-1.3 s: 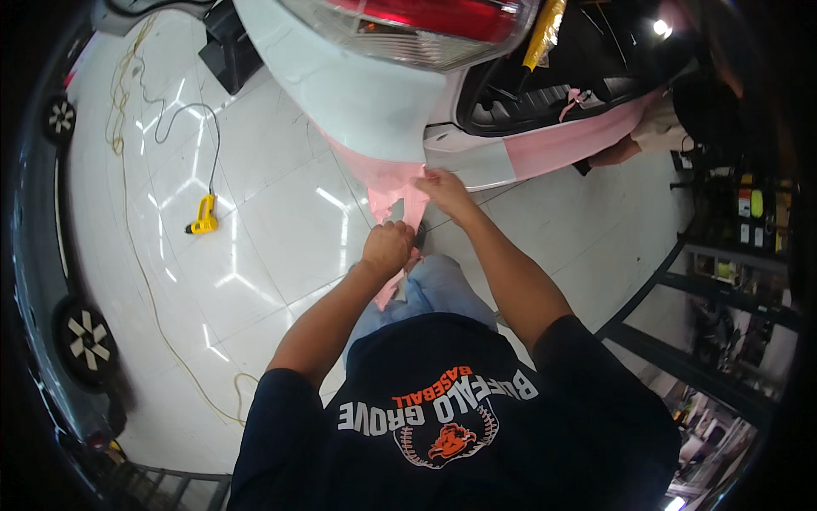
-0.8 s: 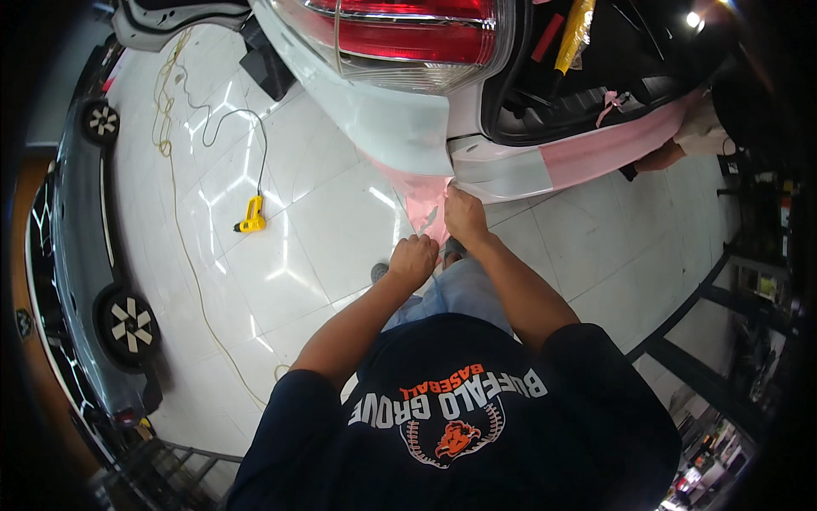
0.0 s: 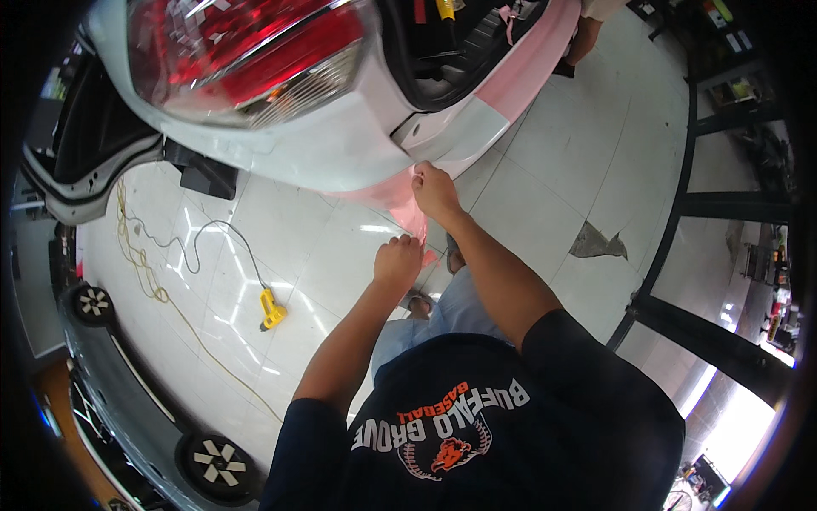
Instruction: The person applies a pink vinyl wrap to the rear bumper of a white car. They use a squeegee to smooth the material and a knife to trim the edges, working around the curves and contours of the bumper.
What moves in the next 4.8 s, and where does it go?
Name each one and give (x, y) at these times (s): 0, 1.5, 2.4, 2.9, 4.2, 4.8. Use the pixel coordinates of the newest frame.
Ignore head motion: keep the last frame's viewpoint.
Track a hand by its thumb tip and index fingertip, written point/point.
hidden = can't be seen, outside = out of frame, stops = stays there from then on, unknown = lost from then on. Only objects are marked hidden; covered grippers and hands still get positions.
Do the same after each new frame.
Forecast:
pink vinyl wrap strip: (406, 208) (409, 220) (413, 206) (409, 197) (390, 200) (396, 195)
left hand: (420, 250)/(411, 250) (424, 248)/(417, 246) (453, 224)/(444, 233) (434, 180)/(411, 198) (418, 207)/(413, 208) (409, 214)/(405, 212)
right hand: (417, 178)/(417, 173) (467, 110)/(463, 110) (401, 161)/(405, 164) (405, 174)/(408, 177) (407, 175)/(416, 181) (409, 187)/(414, 185)

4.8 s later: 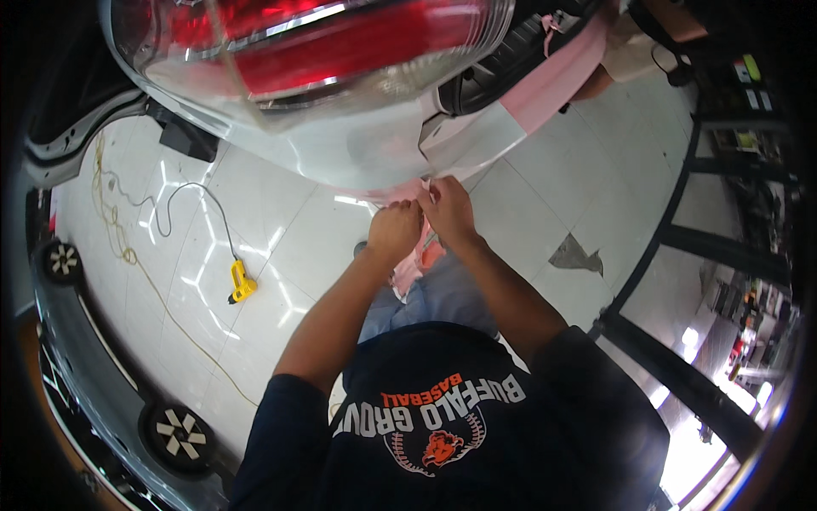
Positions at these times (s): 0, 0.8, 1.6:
pink vinyl wrap strip: (408, 195) (396, 211) (370, 230)
left hand: (419, 217)/(414, 214) (408, 244)/(400, 243) (349, 285)/(345, 282)
right hand: (425, 189)/(430, 188) (408, 210)/(418, 208) (359, 266)/(367, 257)

